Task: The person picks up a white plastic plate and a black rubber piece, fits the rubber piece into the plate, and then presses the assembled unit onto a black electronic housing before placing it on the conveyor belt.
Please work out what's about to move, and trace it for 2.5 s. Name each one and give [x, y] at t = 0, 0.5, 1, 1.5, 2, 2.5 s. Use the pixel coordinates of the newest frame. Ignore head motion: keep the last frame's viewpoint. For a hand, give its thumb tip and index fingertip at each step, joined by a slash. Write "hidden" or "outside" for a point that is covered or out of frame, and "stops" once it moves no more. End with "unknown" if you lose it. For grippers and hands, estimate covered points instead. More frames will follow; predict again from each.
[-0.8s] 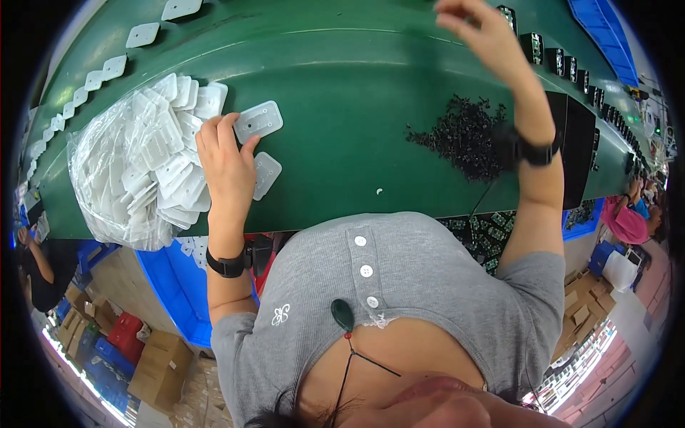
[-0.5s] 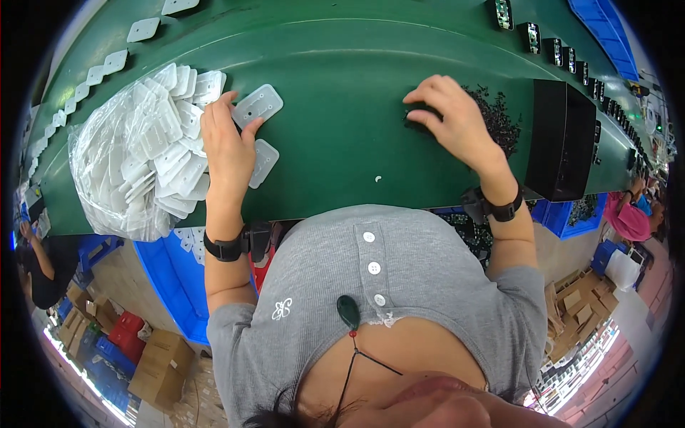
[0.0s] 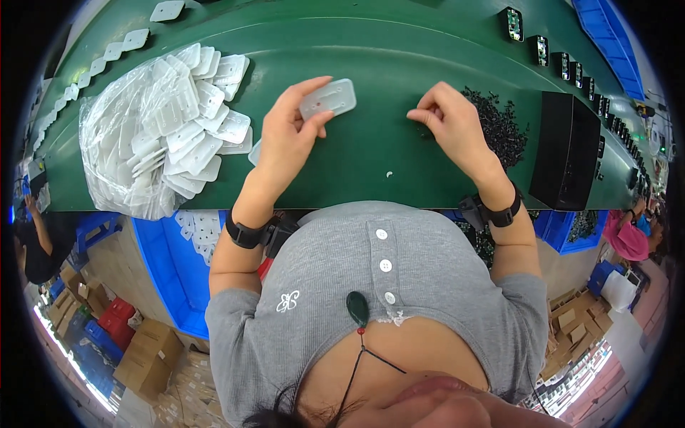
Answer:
white plastic plate: [327, 100] [379, 89] [378, 92] [385, 89] [381, 97] [349, 93]
small black rubber piece: hidden [396, 97] [382, 98] [378, 94] [379, 103] [341, 84]
left hand: [327, 115]/[327, 83] [377, 102]/[385, 88] [374, 103]/[379, 95] [375, 102]/[375, 92] [371, 101]/[370, 102] [335, 66]/[342, 70]
right hand: [415, 110]/[424, 104] [401, 98]/[393, 81] [390, 104]/[392, 97] [384, 98]/[388, 95] [385, 101]/[405, 81] [414, 61]/[425, 36]

